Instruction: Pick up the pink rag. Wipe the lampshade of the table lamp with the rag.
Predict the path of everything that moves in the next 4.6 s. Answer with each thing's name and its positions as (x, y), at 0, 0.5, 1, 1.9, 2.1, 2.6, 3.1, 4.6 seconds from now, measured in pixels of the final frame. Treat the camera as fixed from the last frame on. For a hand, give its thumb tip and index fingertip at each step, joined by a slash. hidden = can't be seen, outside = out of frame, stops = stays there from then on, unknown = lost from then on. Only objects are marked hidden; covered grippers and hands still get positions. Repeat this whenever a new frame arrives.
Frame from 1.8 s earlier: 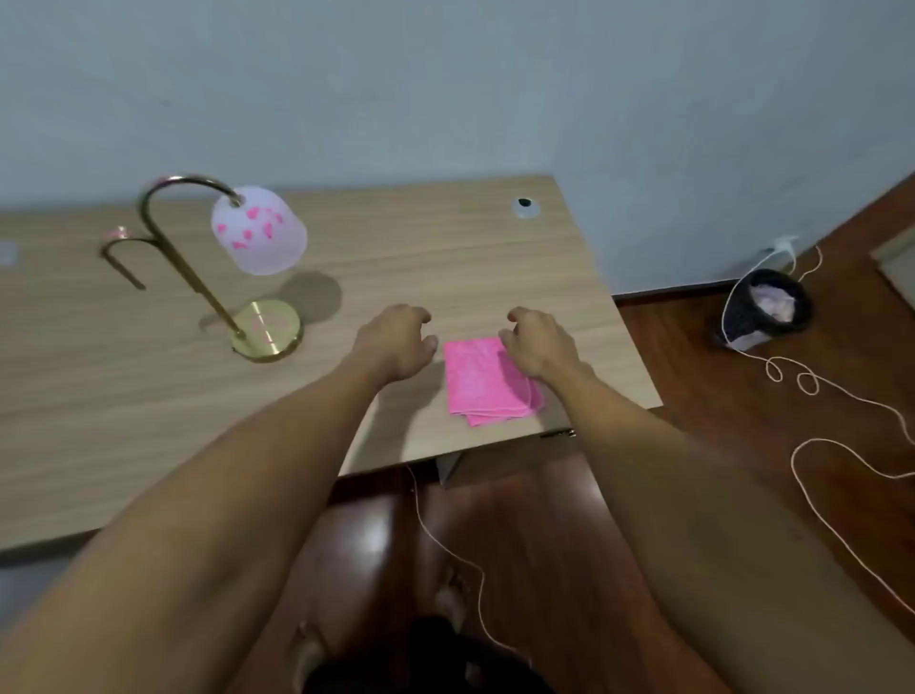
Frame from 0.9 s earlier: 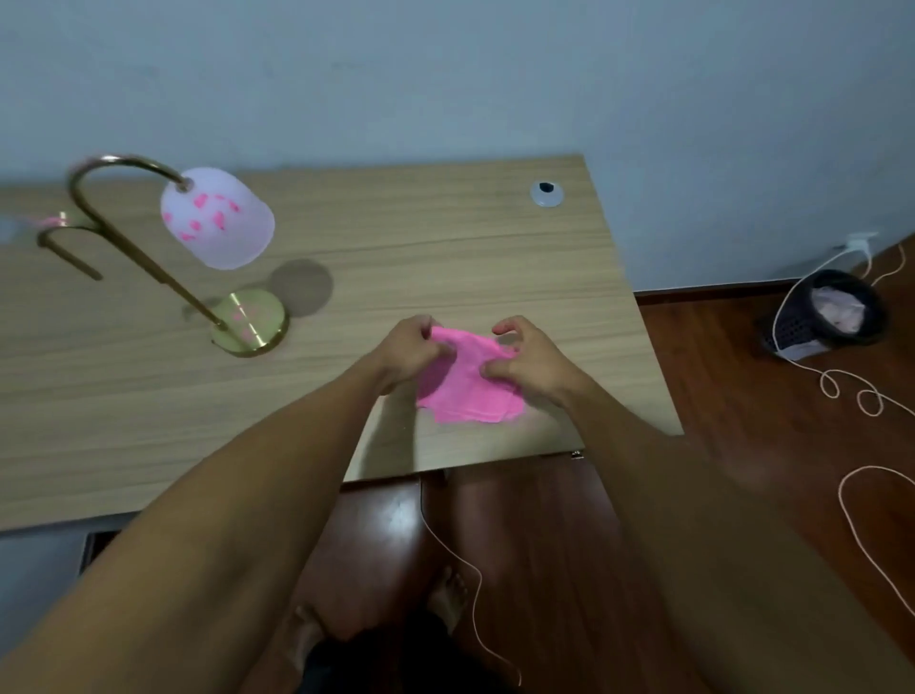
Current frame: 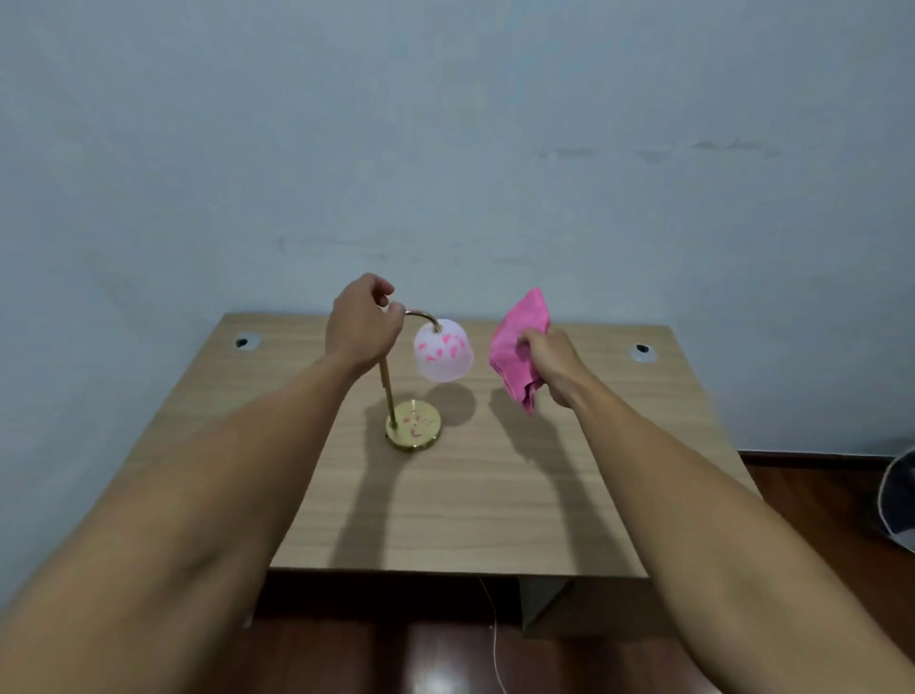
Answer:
pink rag: (518, 348) (441, 333) (434, 330) (437, 340) (430, 353) (428, 355) (424, 355) (436, 394)
left hand: (395, 305)/(393, 294) (388, 333)/(384, 339) stops
right hand: (525, 343)/(518, 349) (423, 345)/(452, 319) (424, 340)/(454, 314) (429, 349)/(466, 332) (414, 375)/(444, 342) (408, 382)/(436, 347) (427, 390)/(424, 350) (447, 419)/(426, 392)

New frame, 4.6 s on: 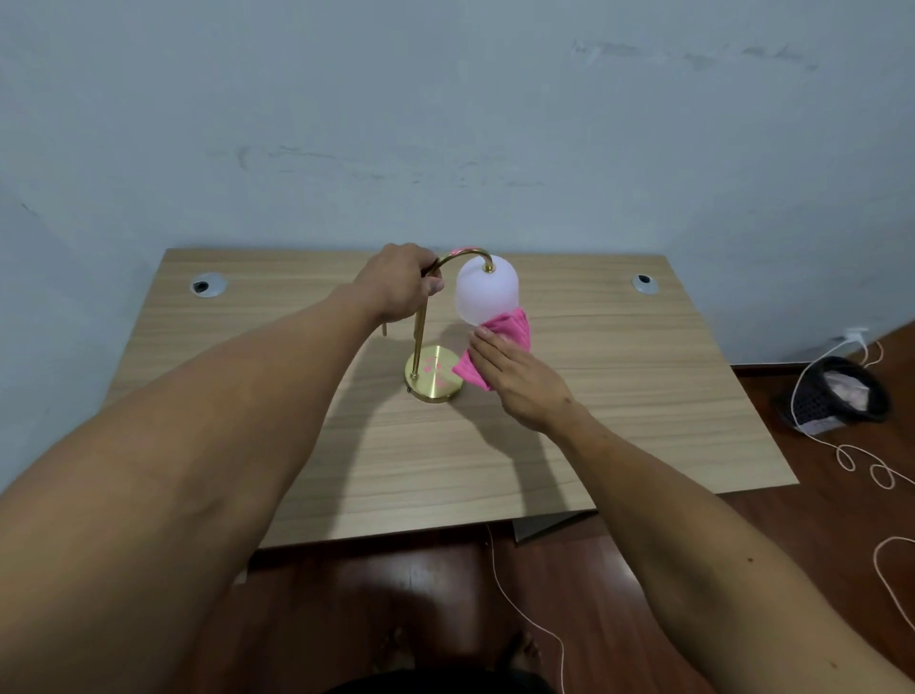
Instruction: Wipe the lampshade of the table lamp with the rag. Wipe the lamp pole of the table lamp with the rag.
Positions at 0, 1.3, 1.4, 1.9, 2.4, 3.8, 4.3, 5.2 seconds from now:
pink rag: (496, 345) (541, 323) (515, 289) (485, 418) (491, 329) (470, 271) (467, 263) (456, 332)
left hand: (436, 282)/(433, 287) (437, 282)/(434, 288) (437, 282)/(434, 288) (437, 282)/(434, 286) (437, 282)/(432, 286) (395, 322)/(389, 326) stops
right hand: (504, 371)/(474, 342) (534, 331)/(553, 285) (507, 318)/(527, 266) (518, 386)/(514, 378) (475, 370)/(484, 315) (431, 292)/(428, 256) (458, 275)/(456, 244) (474, 308)/(456, 311)

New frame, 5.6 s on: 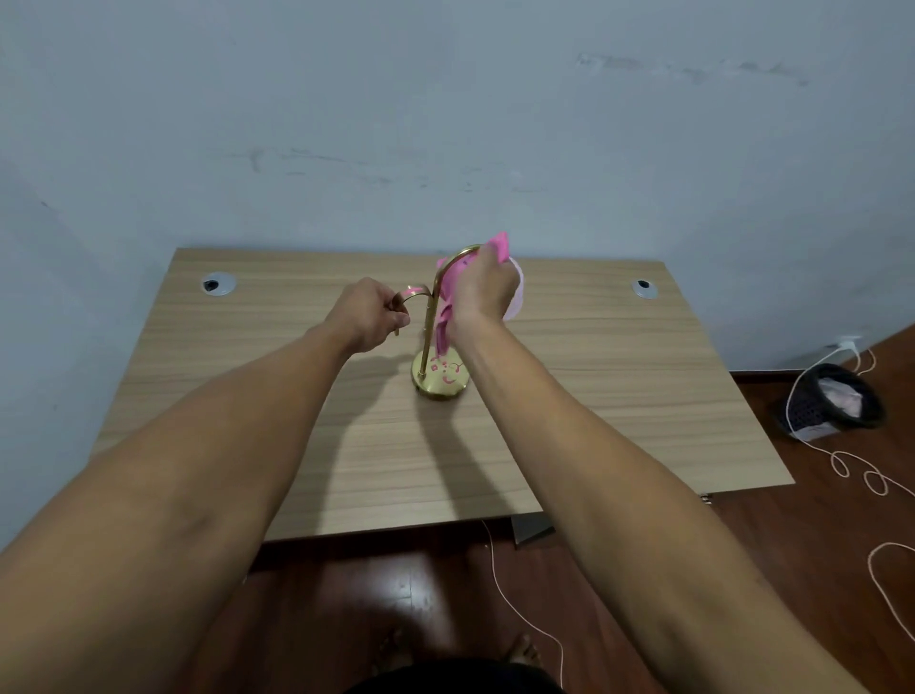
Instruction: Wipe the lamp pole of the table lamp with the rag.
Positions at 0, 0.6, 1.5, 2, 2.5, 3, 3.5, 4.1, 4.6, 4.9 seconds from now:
pink rag: (457, 285) (446, 339) (446, 367) (440, 378) (494, 273) (427, 297) (436, 266) (432, 297) stops
left hand: (403, 320)/(402, 324) (405, 323)/(403, 326) (404, 321)/(402, 326) (405, 321)/(403, 326) (407, 319)/(405, 325) (408, 319)/(403, 327) (400, 337)/(406, 332) stops
right hand: (499, 242)/(467, 258) (464, 316)/(451, 303) (455, 334)/(440, 339) (446, 335)/(433, 351) (516, 254)/(506, 237) (442, 320)/(425, 277) (431, 289)/(437, 246) (428, 336)/(399, 303) (429, 335)/(402, 306) (438, 334)/(402, 310)

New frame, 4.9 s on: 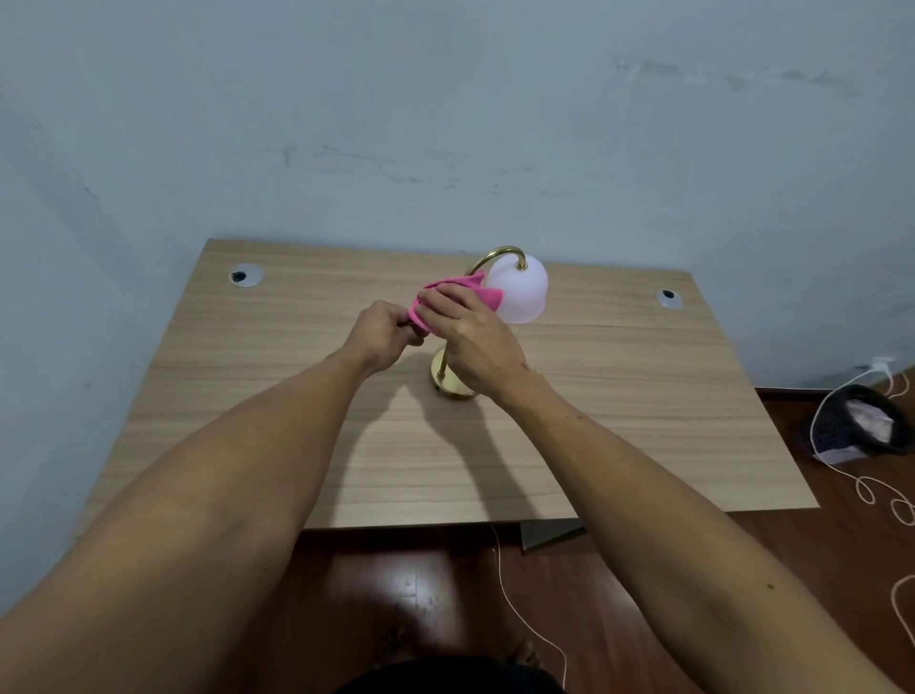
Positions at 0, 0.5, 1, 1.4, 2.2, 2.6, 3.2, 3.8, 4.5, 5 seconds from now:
pink rag: (455, 299) (463, 366) (436, 305) (467, 339) (456, 373) (430, 343) (438, 339) (438, 353) (434, 347) (438, 360)
right hand: (462, 335)/(427, 309) (490, 356)/(462, 339) (450, 331)/(430, 301) (498, 339)/(482, 308) (488, 355)/(474, 334) (452, 325)/(447, 303) (465, 319)/(458, 307) (439, 336)/(427, 334) (444, 329)/(444, 308) (458, 335)/(440, 328)

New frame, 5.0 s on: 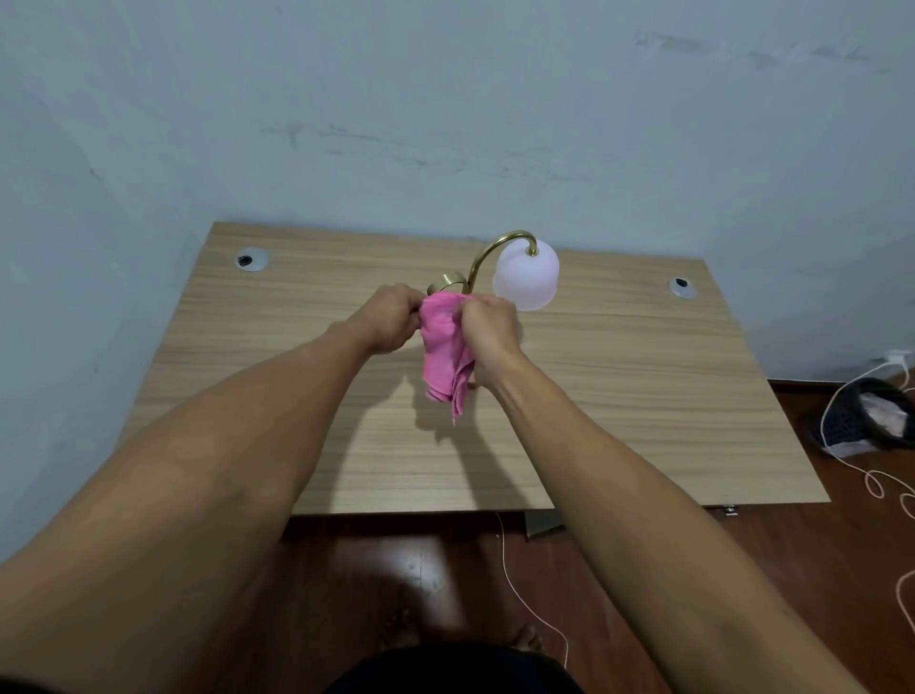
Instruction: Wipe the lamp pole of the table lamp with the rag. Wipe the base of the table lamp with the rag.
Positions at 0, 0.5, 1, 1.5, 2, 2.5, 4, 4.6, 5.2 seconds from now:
pink rag: (446, 348) (463, 280) (486, 348) (468, 329) (473, 362) (536, 366) (482, 335) (493, 333) (479, 346)
left hand: (416, 320)/(419, 328) (428, 318)/(431, 322) (426, 321)/(430, 326) (425, 320)/(429, 328) (426, 318)/(428, 324) (416, 295)/(421, 296) (458, 372)/(436, 336) (457, 373)/(436, 336) (448, 335)/(447, 344)
right hand: (466, 322)/(448, 315) (473, 299)/(464, 264) (499, 341)/(491, 313) (484, 316)/(475, 290) (491, 346)/(474, 327) (550, 332)/(542, 337) (476, 363)/(449, 346) (488, 349)/(467, 339) (476, 372)/(449, 360)

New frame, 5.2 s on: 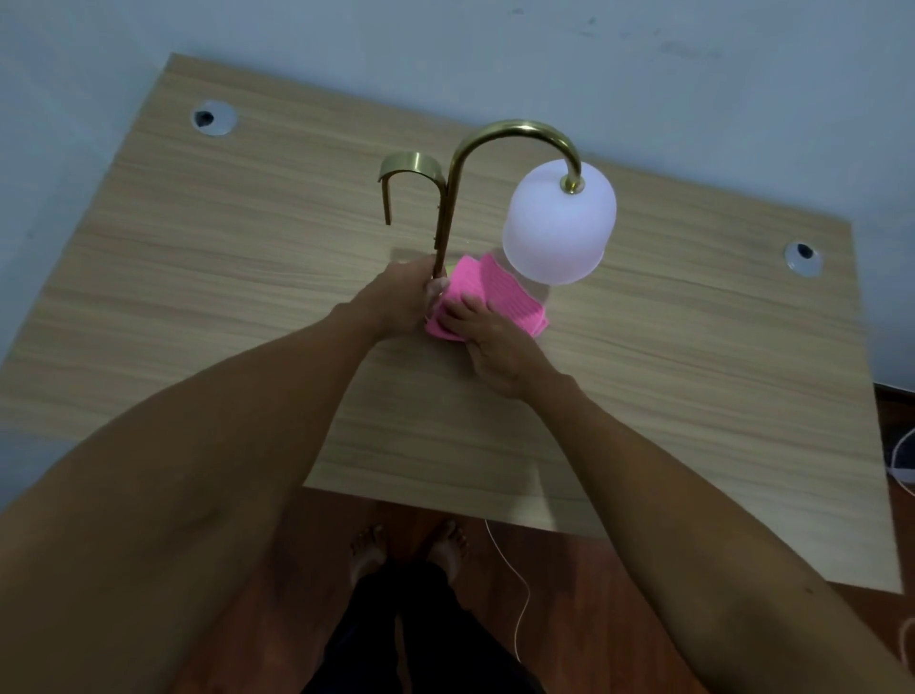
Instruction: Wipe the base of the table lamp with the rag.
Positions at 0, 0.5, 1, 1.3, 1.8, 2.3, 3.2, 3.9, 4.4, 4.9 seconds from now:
pink rag: (486, 301) (500, 302) (495, 313) (504, 313) (502, 282) (470, 346) (463, 333) (500, 308) (457, 346) (499, 315)
right hand: (474, 334)/(442, 310) (493, 335)/(463, 312) (488, 351)/(462, 342) (503, 353)/(477, 345) (469, 309)/(455, 285) (443, 369)/(437, 328) (442, 363)/(428, 321) (517, 298)/(504, 281) (416, 362)/(460, 324) (473, 348)/(492, 294)

